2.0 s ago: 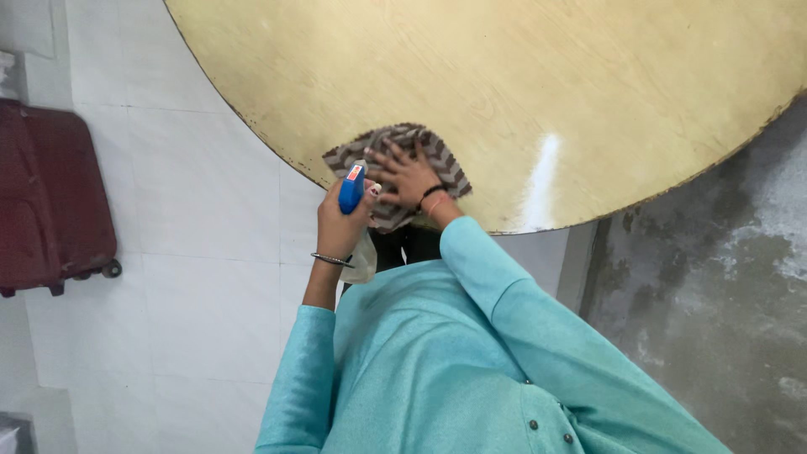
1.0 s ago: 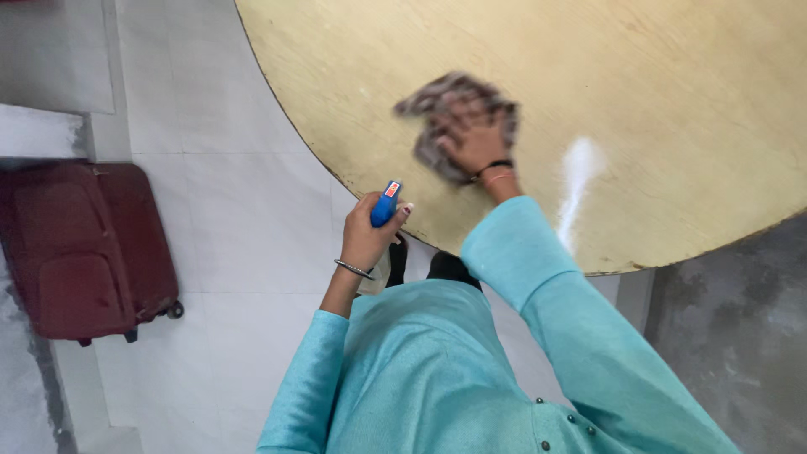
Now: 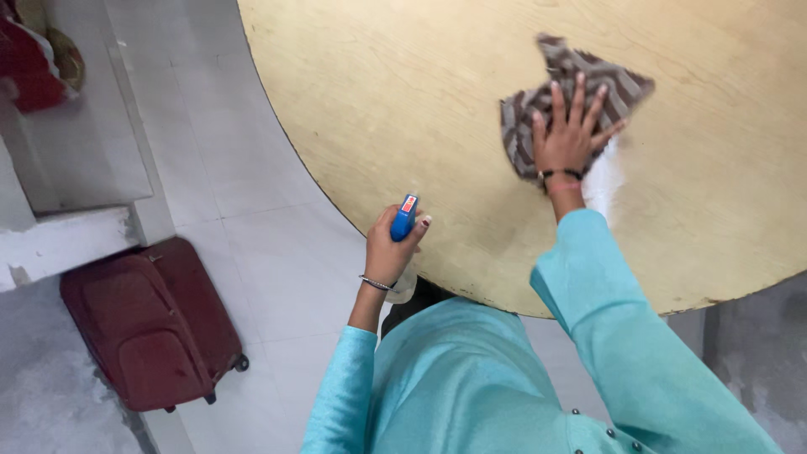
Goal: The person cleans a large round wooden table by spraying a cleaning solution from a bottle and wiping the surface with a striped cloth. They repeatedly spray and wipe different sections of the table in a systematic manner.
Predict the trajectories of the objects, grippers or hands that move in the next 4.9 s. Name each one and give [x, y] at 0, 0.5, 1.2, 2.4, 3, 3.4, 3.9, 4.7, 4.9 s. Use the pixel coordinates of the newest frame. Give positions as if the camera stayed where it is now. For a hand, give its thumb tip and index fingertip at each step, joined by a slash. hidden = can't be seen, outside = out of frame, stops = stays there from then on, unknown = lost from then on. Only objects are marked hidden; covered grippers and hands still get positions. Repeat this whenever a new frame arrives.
clear spray bottle with blue nozzle: [402, 242] [396, 210] [352, 209] [290, 132] [298, 37] outside outside outside outside
brown zigzag-striped cloth: [570, 111] [414, 149] [419, 194] [339, 66] [531, 33] outside outside outside outside
left hand: [427, 219]/[417, 212] [424, 189]/[415, 183] [384, 189]/[371, 184] [323, 110]/[314, 119] [337, 23]/[324, 34] outside outside outside outside
right hand: [528, 123]/[544, 91] [396, 179]/[389, 154] [379, 211]/[387, 177] [304, 76]/[305, 36] [521, 11]/outside outside outside outside outside

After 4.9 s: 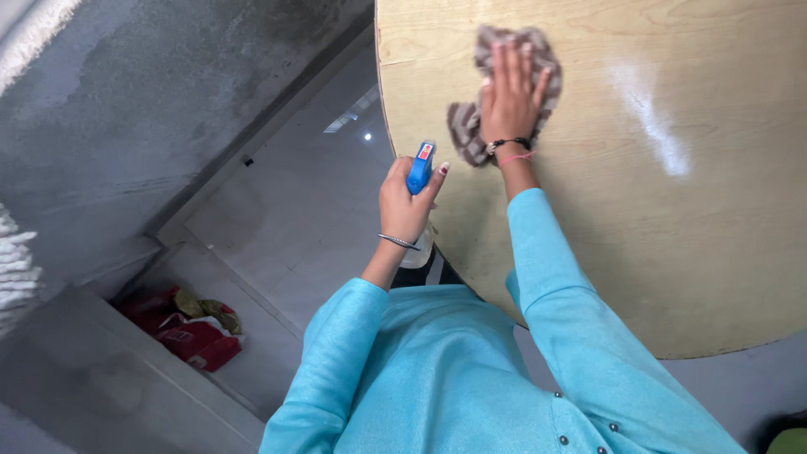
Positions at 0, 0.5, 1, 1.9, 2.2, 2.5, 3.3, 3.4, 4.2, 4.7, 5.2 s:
clear spray bottle with blue nozzle: [417, 198] [430, 184] [407, 207] [407, 239] [417, 238] [417, 242] [429, 246] [431, 248] [475, 292] [512, 324] [539, 348]
brown zigzag-striped cloth: [507, 91] [546, 96] [492, 100] [551, 115] [436, 158] [579, 89] [548, 144] [482, 199] [514, 264] [530, 278] [607, 236]
left hand: [444, 169]/[426, 179] [459, 155]/[438, 169] [435, 180]/[422, 185] [433, 230]/[408, 201] [444, 231]/[427, 208] [446, 235]/[432, 214] [458, 241]/[446, 221] [459, 244]/[449, 223] [505, 286]/[487, 276] [539, 317]/[520, 310] [566, 338]/[547, 333]
right hand: [478, 84]/[485, 46] [512, 92]/[529, 57] [471, 99]/[474, 62] [527, 104]/[549, 75] [408, 177]/[397, 145] [536, 77]/[552, 41] [502, 157]/[511, 124] [453, 218]/[451, 194] [493, 278]/[482, 260] [506, 300]/[496, 283] [565, 255]/[563, 232]

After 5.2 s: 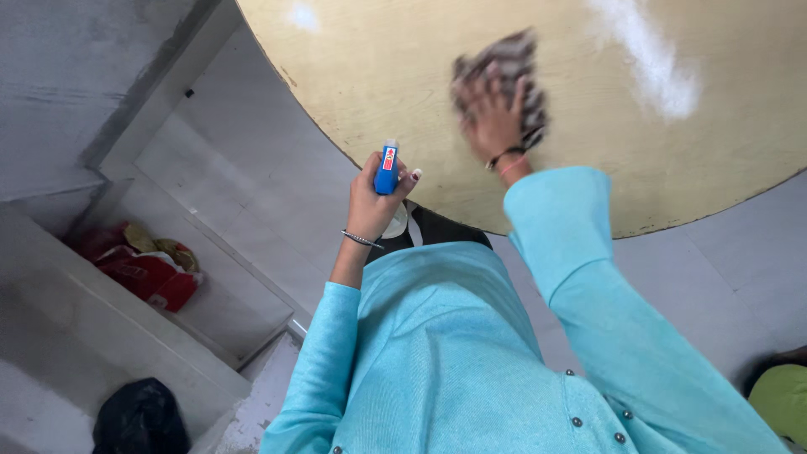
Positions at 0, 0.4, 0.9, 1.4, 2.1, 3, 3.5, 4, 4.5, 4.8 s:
clear spray bottle with blue nozzle: [388, 188] [419, 200] [454, 191] [464, 172] [442, 87] outside outside [446, 52] [484, 103] [508, 168]
brown zigzag-striped cloth: [502, 92] [525, 142] [540, 200] [537, 178] [468, 61] outside outside outside outside [526, 130]
left hand: [417, 174]/[398, 173] [448, 188]/[429, 185] [489, 185]/[466, 180] [500, 168]/[477, 161] [476, 62]/[458, 57] outside outside [479, 16]/[465, 19] [521, 75]/[503, 87] [537, 136]/[524, 147]
right hand: [460, 122]/[454, 93] [495, 164]/[485, 139] [507, 218]/[503, 190] [499, 197]/[506, 165] [450, 93]/[435, 64] outside outside outside outside [504, 169]/[494, 141]

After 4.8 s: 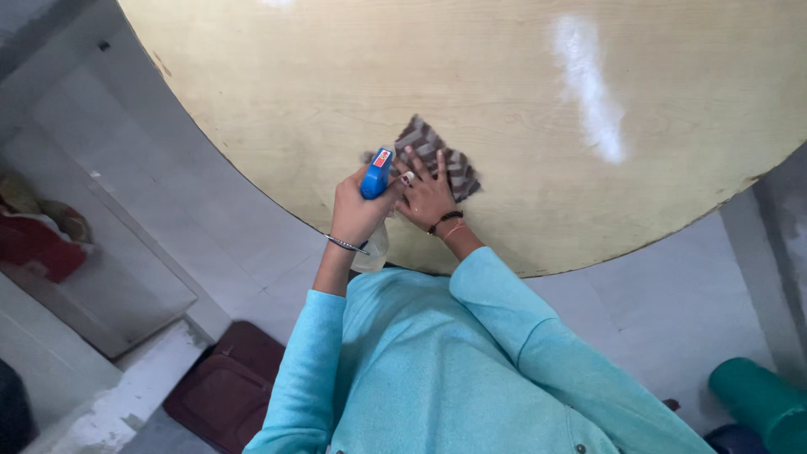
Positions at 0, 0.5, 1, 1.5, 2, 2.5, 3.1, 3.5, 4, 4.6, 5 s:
clear spray bottle with blue nozzle: [372, 204] [390, 254] [383, 262] [369, 283] [372, 297] [425, 291] [516, 260] [510, 266] [511, 283] [522, 244] [529, 202]
brown zigzag-striped cloth: [426, 164] [485, 131] [502, 121] [444, 234] [436, 180] [546, 181] [610, 187] [540, 234] [607, 147] [582, 97] [548, 198]
left hand: [403, 179]/[392, 187] [401, 234]/[385, 221] [396, 231]/[389, 235] [388, 261]/[359, 232] [389, 282]/[368, 256] [445, 280]/[428, 263] [533, 235]/[523, 241] [528, 232]/[508, 237] [522, 257]/[494, 238] [544, 230]/[521, 206] [548, 187]/[534, 157]
right hand: [400, 197]/[395, 168] [446, 155]/[452, 120] [461, 126]/[468, 96] [428, 265]/[419, 240] [400, 206]/[394, 177] [511, 191]/[511, 164] [576, 215]/[570, 191] [508, 274]/[495, 261] [567, 174]/[571, 136] [547, 128]/[540, 98] [536, 231]/[514, 218]

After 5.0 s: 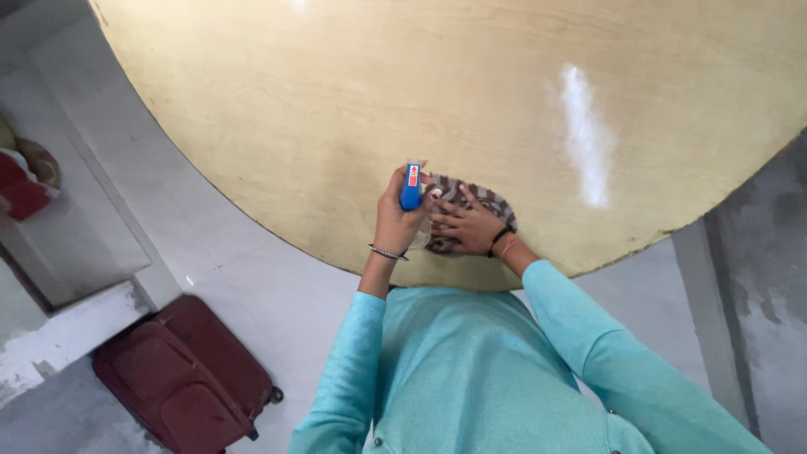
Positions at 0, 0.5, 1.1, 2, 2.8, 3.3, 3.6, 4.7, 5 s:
clear spray bottle with blue nozzle: [414, 204] [381, 144] [312, 91] [406, 102] [507, 98] [501, 136] [549, 145] [634, 136] [623, 145]
brown zigzag-striped cloth: [468, 214] [465, 40] outside outside [459, 167] [664, 94] [511, 89] [654, 78] [802, 59]
left hand: [433, 193]/[423, 162] [403, 132]/[392, 107] [329, 70]/[315, 56] [428, 83]/[403, 58] [547, 81]/[518, 77] [530, 123]/[503, 79] [577, 131]/[561, 97] [679, 104]/[646, 117] [672, 109]/[632, 101]
right hand: [452, 244]/[433, 228] [427, 86]/[410, 54] outside [403, 14]/outside [437, 194]/[423, 168] [610, 92]/[661, 64] [475, 122]/[463, 88] [616, 99]/[632, 51] [764, 38]/outside

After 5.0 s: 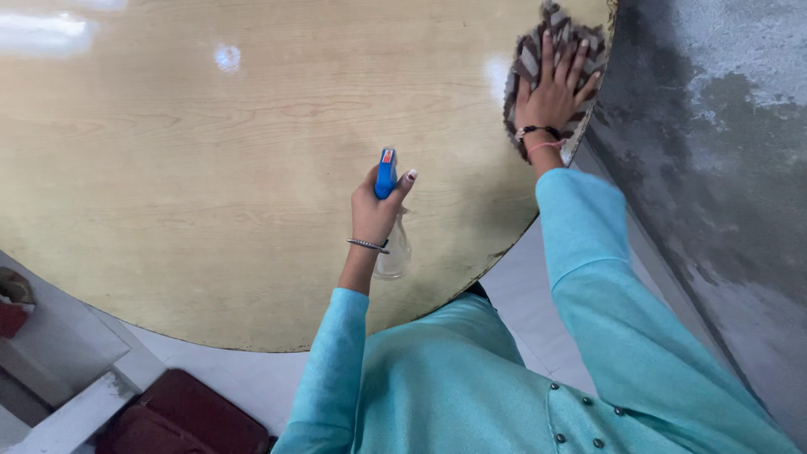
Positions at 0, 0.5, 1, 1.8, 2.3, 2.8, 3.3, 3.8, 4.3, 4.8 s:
clear spray bottle with blue nozzle: [388, 209] [359, 245] [377, 247] [377, 252] [395, 241] [370, 279] [346, 301] [328, 325] [310, 364] [300, 362]
brown zigzag-striped cloth: [555, 81] [396, 197] [511, 37] [577, 20] [517, 160] [429, 159] [501, 44] [424, 256] [359, 193] [427, 224]
left hand: [412, 173]/[392, 166] [375, 225]/[339, 190] [400, 236]/[358, 185] [396, 240]/[392, 219] [423, 230]/[405, 218] [381, 255]/[381, 249] [371, 281]/[353, 279] [332, 301]/[337, 301] [320, 335]/[315, 349] [305, 330]/[305, 346]
right hand: [517, 69]/[541, 30] [375, 236]/[364, 210] [466, 47]/[477, 12] [537, 3]/outside [488, 190]/[487, 157] [406, 195]/[395, 166] [447, 49]/[464, 11] [418, 277]/[398, 263] [340, 218]/[329, 190] [412, 246]/[410, 222]

